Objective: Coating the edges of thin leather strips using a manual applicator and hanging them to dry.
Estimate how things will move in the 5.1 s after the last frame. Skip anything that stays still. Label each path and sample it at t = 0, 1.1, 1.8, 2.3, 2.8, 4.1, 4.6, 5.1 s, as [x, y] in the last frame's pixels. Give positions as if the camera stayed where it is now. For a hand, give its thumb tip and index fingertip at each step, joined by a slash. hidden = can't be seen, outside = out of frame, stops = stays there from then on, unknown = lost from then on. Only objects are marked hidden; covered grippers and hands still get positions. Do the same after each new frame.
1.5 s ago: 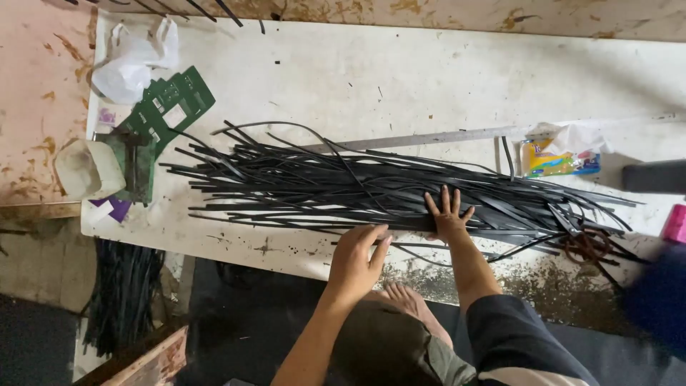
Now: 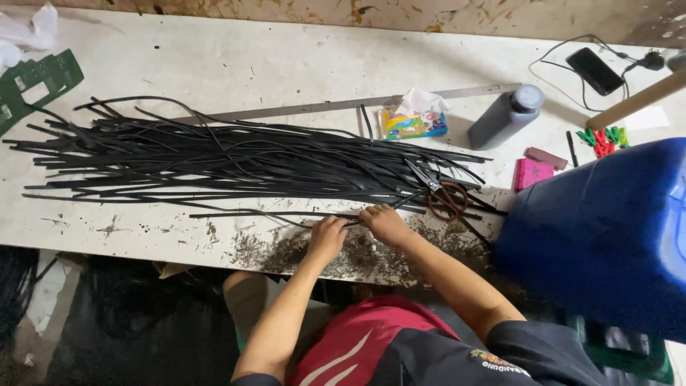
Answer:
thin black leather strip: [352, 223] [513, 193] outside hidden hidden outside hidden outside
left hand: [345, 230]/[346, 223] [406, 197]/[413, 187] [546, 267]/[560, 258] outside outside outside outside outside
right hand: [360, 222]/[363, 219] [455, 205]/[456, 193] [623, 285]/[619, 274] outside outside outside outside outside

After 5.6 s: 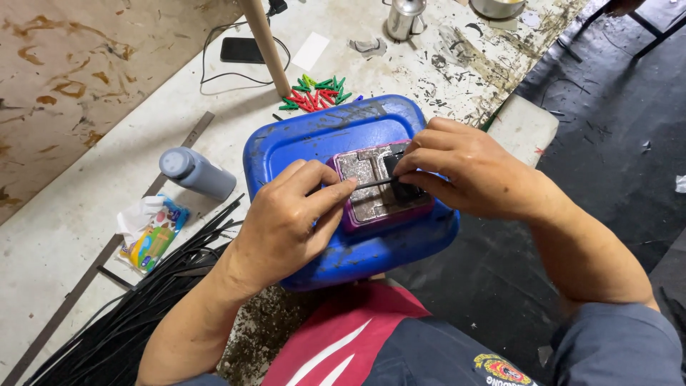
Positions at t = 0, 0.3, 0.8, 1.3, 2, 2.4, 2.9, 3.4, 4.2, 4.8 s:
thin black leather strip: [373, 183] [371, 185] [370, 185] [396, 178] [396, 180] [408, 177] [415, 175] [400, 179] [415, 174] [408, 176]
left hand: [343, 197]/[356, 183] [341, 198]/[353, 183] [341, 200]/[350, 189] [370, 192]/[374, 192] [379, 191]/[383, 193] [379, 190]/[383, 192] [384, 189]/[388, 191] [383, 190]/[383, 194] [384, 189]/[392, 188] [382, 187]/[390, 187]
right hand: [404, 176]/[398, 175] [396, 175]/[399, 175] [398, 176]/[400, 176] [422, 173]/[428, 171] [407, 174]/[410, 172] [438, 167]/[442, 168] [440, 173]/[442, 152] [410, 168]/[415, 171] [441, 173]/[441, 158] [428, 173]/[433, 171]

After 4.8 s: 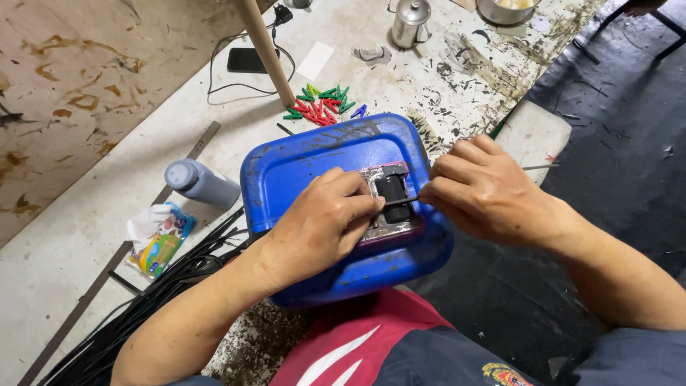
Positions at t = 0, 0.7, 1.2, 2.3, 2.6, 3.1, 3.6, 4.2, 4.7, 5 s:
thin black leather strip: [401, 200] [409, 199] [400, 202] [395, 201] [401, 201] [422, 199] [401, 199] [408, 202] [427, 200] [423, 202]
right hand: [422, 198]/[427, 195] [424, 199]/[421, 184] [411, 198]/[431, 193] [401, 201]/[414, 195] [413, 197]/[432, 193] [461, 195]/[472, 192] [413, 200]/[411, 192] [426, 201]/[436, 197] [469, 197]/[476, 199] [452, 206]/[454, 192]

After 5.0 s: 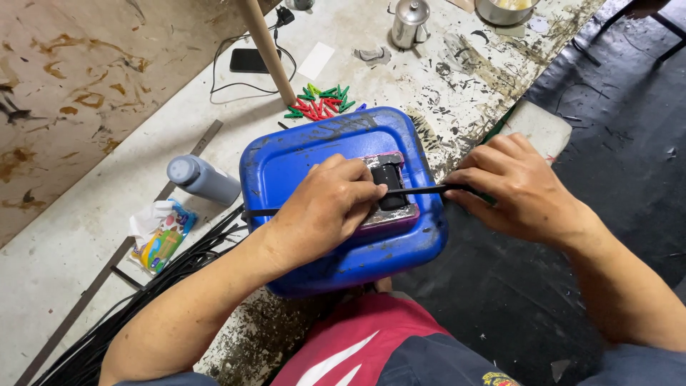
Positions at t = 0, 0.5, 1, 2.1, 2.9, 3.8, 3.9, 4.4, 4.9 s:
thin black leather strip: [416, 191] [401, 192] [417, 189] [408, 190] [389, 191] [416, 189] [415, 190] [393, 191] [413, 191]
left hand: [377, 199]/[387, 197] [379, 200]/[386, 198] [377, 199]/[385, 197] [373, 198]/[376, 207] [379, 200]/[385, 199] [382, 198]/[377, 205] [380, 198]/[382, 202] stops
right hand: [445, 195]/[447, 181] [413, 191]/[428, 186] [457, 185]/[465, 184] [429, 186]/[442, 179] [394, 190]/[395, 188] [450, 183]/[457, 180] [444, 184]/[452, 179] [398, 192]/[403, 186] [439, 187]/[448, 183]

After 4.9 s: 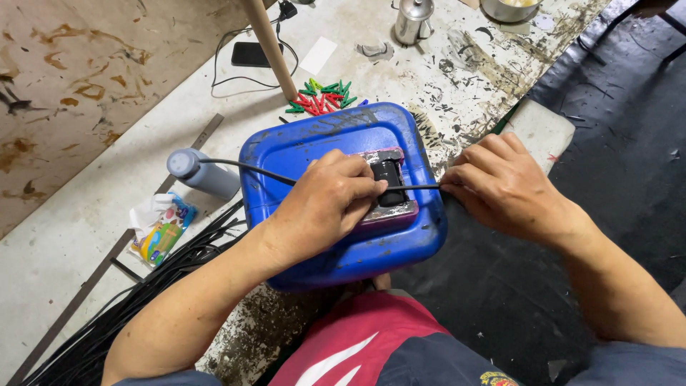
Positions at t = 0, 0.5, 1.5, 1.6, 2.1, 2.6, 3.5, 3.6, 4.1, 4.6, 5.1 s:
thin black leather strip: [414, 188] [393, 187] [415, 189] [413, 190] [395, 188] [414, 187] [390, 188] [390, 188] [410, 187] [397, 185] [397, 186]
right hand: [440, 184]/[449, 180] [402, 190]/[398, 184] [447, 187]/[453, 184] [437, 189]/[441, 183] [403, 189]/[415, 185] [443, 185]/[453, 182] [394, 186]/[400, 185] [394, 187]/[401, 184] [433, 184]/[441, 180] [407, 188]/[408, 184] [405, 185]/[420, 182]

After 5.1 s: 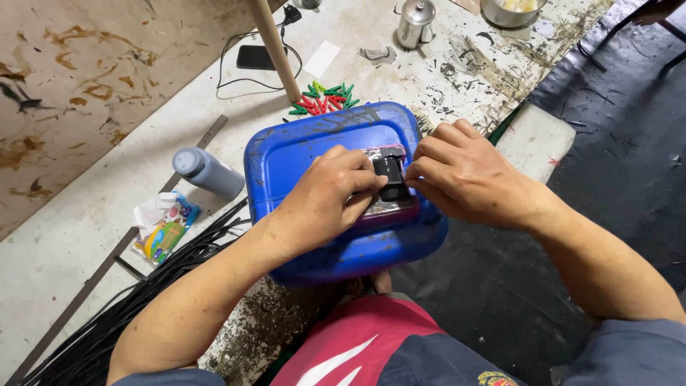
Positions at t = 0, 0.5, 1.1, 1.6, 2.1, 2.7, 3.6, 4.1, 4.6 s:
thin black leather strip: [399, 181] [411, 181] [420, 182] [427, 181] [436, 180] [447, 178] [469, 185] [478, 261] [467, 353]
left hand: [375, 190]/[377, 195] [374, 191]/[380, 192] [379, 189]/[390, 185] [373, 197]/[395, 184] [375, 193]/[408, 178] [387, 192]/[420, 179] [416, 201]/[400, 208] [457, 259]/[449, 270] [444, 353]/[445, 356]
right hand: [407, 180]/[421, 178] [432, 179]/[446, 176] [447, 177]/[457, 174] [456, 178]/[469, 176] [465, 176]/[477, 174] [478, 176]/[488, 174] [508, 199]/[513, 200] [499, 265]/[504, 268] [494, 373]/[495, 369]

